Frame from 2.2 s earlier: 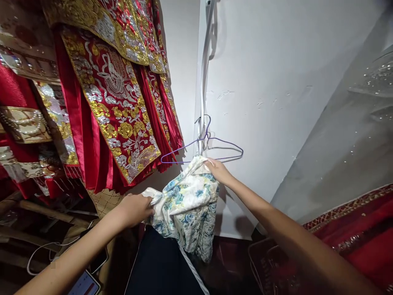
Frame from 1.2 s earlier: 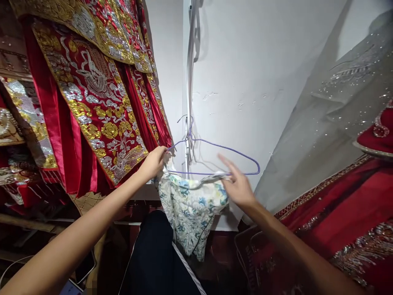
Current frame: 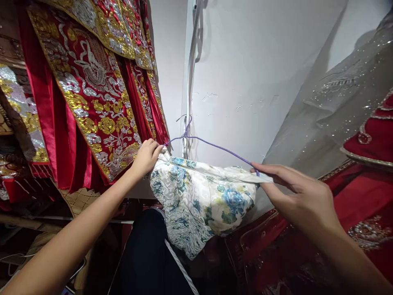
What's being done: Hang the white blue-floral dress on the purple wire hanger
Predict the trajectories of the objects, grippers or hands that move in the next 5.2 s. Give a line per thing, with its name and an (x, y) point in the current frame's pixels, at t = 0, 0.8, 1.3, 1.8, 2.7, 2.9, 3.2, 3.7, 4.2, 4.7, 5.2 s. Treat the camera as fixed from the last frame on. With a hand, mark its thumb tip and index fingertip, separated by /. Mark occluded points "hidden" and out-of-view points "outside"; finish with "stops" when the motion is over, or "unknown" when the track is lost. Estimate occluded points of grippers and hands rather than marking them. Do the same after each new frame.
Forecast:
white blue-floral dress: (195, 199) (194, 201) (199, 198) (192, 190) (165, 262) (166, 241) (178, 222) (187, 196) (188, 189) (175, 184) (183, 182)
purple wire hanger: (189, 143) (189, 145) (187, 143) (186, 143) (179, 181) (162, 200) (149, 169) (182, 134) (181, 143) stops
left hand: (162, 147)/(160, 153) (163, 149)/(162, 153) (165, 150)/(164, 153) (165, 152)/(165, 146) (181, 201)/(191, 190) (149, 209)/(167, 208) (142, 168)/(150, 157) (167, 175)/(153, 158) (169, 187)/(170, 190) (167, 208)/(172, 206) (181, 224)/(183, 223)
right hand: (264, 178)/(251, 166) (255, 187)/(251, 187) (234, 154)/(235, 161) (231, 164)/(219, 164) (183, 266)/(171, 237) (195, 194)/(192, 185) (209, 181)/(210, 187) (226, 145)/(224, 150) (220, 192)/(225, 189) (178, 211)/(179, 225) (177, 218)/(175, 230)

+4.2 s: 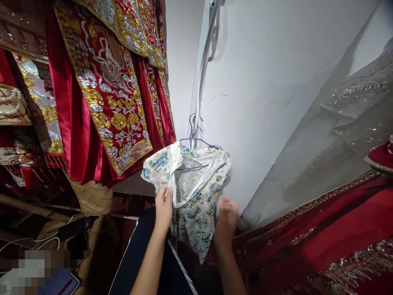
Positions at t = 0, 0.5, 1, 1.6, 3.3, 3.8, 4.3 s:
white blue-floral dress: (193, 188) (181, 183) (188, 182) (185, 187) (199, 193) (217, 227) (199, 240)
left hand: (174, 186)/(175, 189) (172, 206)/(177, 204) (184, 222)/(186, 221) (184, 227)/(183, 233) (164, 182)/(161, 184) (219, 222)/(225, 212) (179, 248)/(168, 250)
right hand: (225, 194)/(231, 191) (182, 209)/(182, 223) (180, 217)/(178, 228) (195, 169)/(194, 174) (181, 222)/(186, 232) (218, 209)/(198, 203) (205, 212)/(200, 216)

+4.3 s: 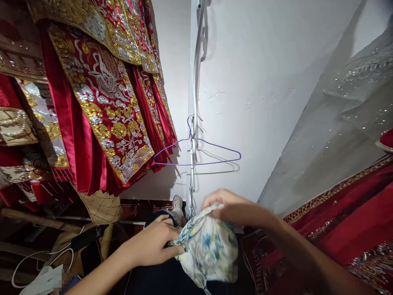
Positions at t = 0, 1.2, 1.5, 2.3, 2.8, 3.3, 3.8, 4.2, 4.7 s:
white blue-floral dress: (209, 244) (192, 211) (196, 199) (205, 200) (205, 195) (205, 189) (175, 256) (191, 187) (190, 191)
purple wire hanger: (193, 144) (193, 144) (193, 144) (194, 144) (190, 140) (186, 136) (177, 183) (208, 138) (198, 144)
left hand: (188, 254)/(178, 257) (146, 202)/(156, 199) (156, 167)/(161, 168) (164, 152)/(170, 152) unknown
right hand: (211, 214)/(207, 220) (213, 174)/(209, 176) (212, 174)/(212, 178) (246, 166)/(239, 153) unknown

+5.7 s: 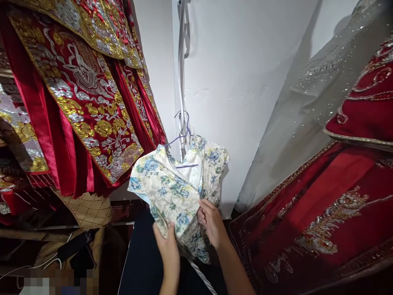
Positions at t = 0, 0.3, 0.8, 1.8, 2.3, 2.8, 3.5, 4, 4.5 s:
white blue-floral dress: (181, 193) (188, 178) (187, 183) (191, 184) (193, 222) (192, 204) (189, 195) (201, 193) (197, 193)
purple wire hanger: (184, 140) (184, 140) (184, 140) (184, 140) (184, 140) (184, 140) (196, 139) (188, 139) (186, 139)
left hand: (172, 222)/(163, 216) (188, 216)/(190, 215) (191, 214)/(192, 219) (149, 188)/(150, 187) (198, 190)/(203, 194) (176, 208)/(172, 213) (166, 160)/(165, 159) (157, 145)/(156, 145) (158, 150)/(157, 143)
right hand: (199, 200)/(203, 211) (186, 213)/(191, 225) (199, 142)/(200, 149) (193, 194)/(193, 206) (201, 187)/(184, 195) (200, 158)/(196, 147) (207, 175)/(199, 171) unknown

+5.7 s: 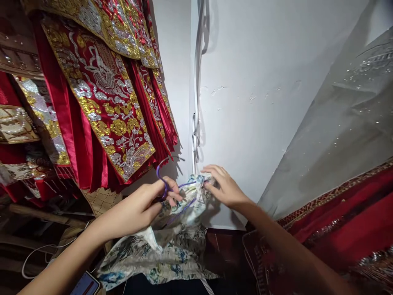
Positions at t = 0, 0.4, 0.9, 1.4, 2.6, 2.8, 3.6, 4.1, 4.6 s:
white blue-floral dress: (172, 242) (198, 194) (197, 183) (203, 188) (198, 183) (200, 182) (198, 189) (193, 181) (207, 222)
purple wire hanger: (172, 192) (185, 132) (185, 127) (195, 136) stops
left hand: (160, 200)/(178, 191) (159, 164)/(155, 148) (177, 167)/(171, 164) (191, 177)/(185, 189) (200, 218)/(201, 217) (198, 219)/(198, 224) (195, 155)/(198, 150) (149, 172)/(150, 179) (209, 195)/(213, 197)
right hand: (205, 185)/(202, 176) (231, 142)/(228, 146) (231, 134)/(227, 138) (244, 159)/(239, 158) (199, 216)/(200, 228) (201, 195)/(199, 205) (198, 153)/(195, 160) (198, 200)/(197, 209) (219, 185)/(198, 191)

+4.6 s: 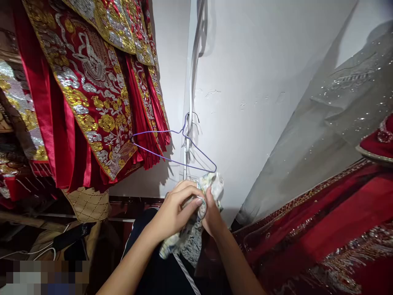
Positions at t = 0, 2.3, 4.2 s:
white blue-floral dress: (195, 223) (191, 196) (180, 189)
purple wire hanger: (181, 138) (185, 139) (201, 136)
left hand: (198, 196)/(202, 198) (150, 151)/(150, 154) unknown

